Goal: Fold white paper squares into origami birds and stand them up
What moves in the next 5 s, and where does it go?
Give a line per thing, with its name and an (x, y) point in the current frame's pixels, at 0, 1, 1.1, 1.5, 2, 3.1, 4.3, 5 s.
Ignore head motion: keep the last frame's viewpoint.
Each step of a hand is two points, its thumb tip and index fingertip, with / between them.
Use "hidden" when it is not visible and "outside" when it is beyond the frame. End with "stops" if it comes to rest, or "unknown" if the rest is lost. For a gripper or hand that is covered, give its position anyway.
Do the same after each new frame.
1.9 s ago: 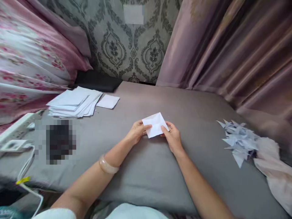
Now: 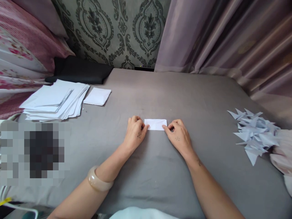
white paper square: (156, 125) (157, 125) (158, 125) (156, 122) (159, 130) (161, 126) stops
left hand: (147, 125)/(144, 129) (155, 132)/(156, 129) (156, 131)/(156, 129) (150, 120)/(153, 121) (148, 132)/(157, 130) (156, 128)/(156, 130) (157, 131)/(160, 126) (158, 133)/(159, 127)
right hand: (164, 126)/(168, 131) (176, 132)/(166, 130) (177, 131)/(168, 130) (170, 125)/(169, 120) (162, 130)/(162, 127) (164, 129)/(165, 135) (164, 128)/(163, 125) (164, 128)/(162, 122)

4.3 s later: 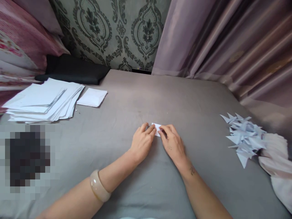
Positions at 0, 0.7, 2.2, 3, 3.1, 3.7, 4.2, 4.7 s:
left hand: (153, 134)/(156, 129) (154, 136)/(156, 129) (149, 131)/(149, 131) (148, 127)/(147, 129) (149, 127)/(147, 129) (149, 127)/(146, 129) (149, 127)/(146, 126) (148, 127)/(143, 126)
right hand: (160, 131)/(159, 128) (160, 131)/(159, 125) (158, 134)/(155, 132) (158, 129)/(158, 133) (157, 129)/(158, 133) (157, 129)/(159, 132) (164, 130)/(163, 128) (149, 137)/(148, 133)

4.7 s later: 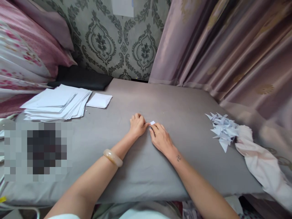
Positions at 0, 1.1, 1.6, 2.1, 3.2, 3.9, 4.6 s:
white paper square: (152, 123) (152, 124) (153, 124) (155, 124) (160, 123) (156, 127) (154, 124)
left hand: (149, 123)/(144, 123) (151, 130)/(152, 128) (152, 127)/(151, 121) (155, 124)/(153, 122) (160, 125)/(157, 122) (153, 125)/(154, 123) (156, 123)/(155, 126)
right hand: (151, 130)/(149, 128) (153, 134)/(151, 129) (158, 128)/(156, 123) (159, 128)/(159, 129) (161, 127)/(161, 131) (161, 127)/(162, 129) (164, 123)/(161, 120)

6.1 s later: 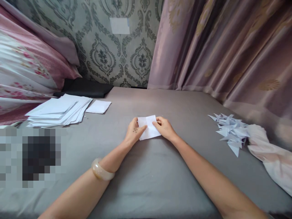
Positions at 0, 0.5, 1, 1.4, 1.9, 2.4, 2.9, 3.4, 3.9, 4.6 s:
left hand: (148, 125)/(144, 121) (143, 126)/(139, 118) (151, 139)/(149, 134) (151, 133)/(148, 135) (148, 130)/(147, 132) (149, 129)/(147, 131) (149, 131)/(146, 131) (146, 125)/(150, 120) (149, 130)/(150, 132) (150, 135)/(151, 134)
right hand: (153, 122)/(152, 121) (158, 133)/(152, 134) (159, 134)/(154, 132) (157, 131)/(155, 134) (157, 130)/(156, 132) (158, 130)/(159, 131) (156, 134)/(148, 133) (156, 135)/(148, 132) (157, 135)/(149, 134) (164, 133)/(160, 135)

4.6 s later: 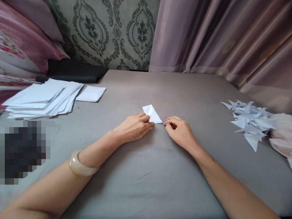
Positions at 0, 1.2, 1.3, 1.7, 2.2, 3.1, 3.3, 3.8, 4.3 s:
left hand: (152, 128)/(153, 126) (147, 118)/(151, 109) (147, 120)/(150, 120) (152, 124)/(149, 126) (152, 120)/(151, 120) (142, 120)/(148, 121) (149, 117)/(151, 105) (152, 123)/(154, 125) (154, 128)/(159, 125)
right hand: (168, 125)/(163, 127) (162, 118)/(158, 119) (162, 120)/(158, 121) (160, 125)/(159, 126) (162, 122)/(162, 123) (163, 128)/(153, 123) (162, 127)/(153, 124) (164, 128)/(155, 126) (173, 125)/(166, 125)

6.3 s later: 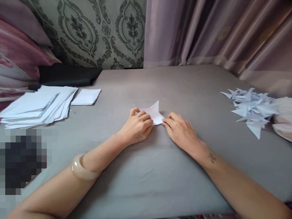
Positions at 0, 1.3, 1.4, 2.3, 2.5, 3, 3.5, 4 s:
left hand: (153, 124)/(152, 125) (155, 120)/(149, 118) (152, 120)/(148, 121) (154, 116)/(152, 110) (156, 120)/(157, 121) (156, 126)/(160, 123) (159, 129)/(165, 121) (160, 128)/(161, 122)
right hand: (165, 122)/(163, 123) (165, 123)/(157, 122) (166, 123)/(157, 122) (166, 124)/(155, 122) (166, 124)/(156, 124) (177, 126)/(165, 125) (178, 127)/(167, 126) (168, 117)/(167, 116)

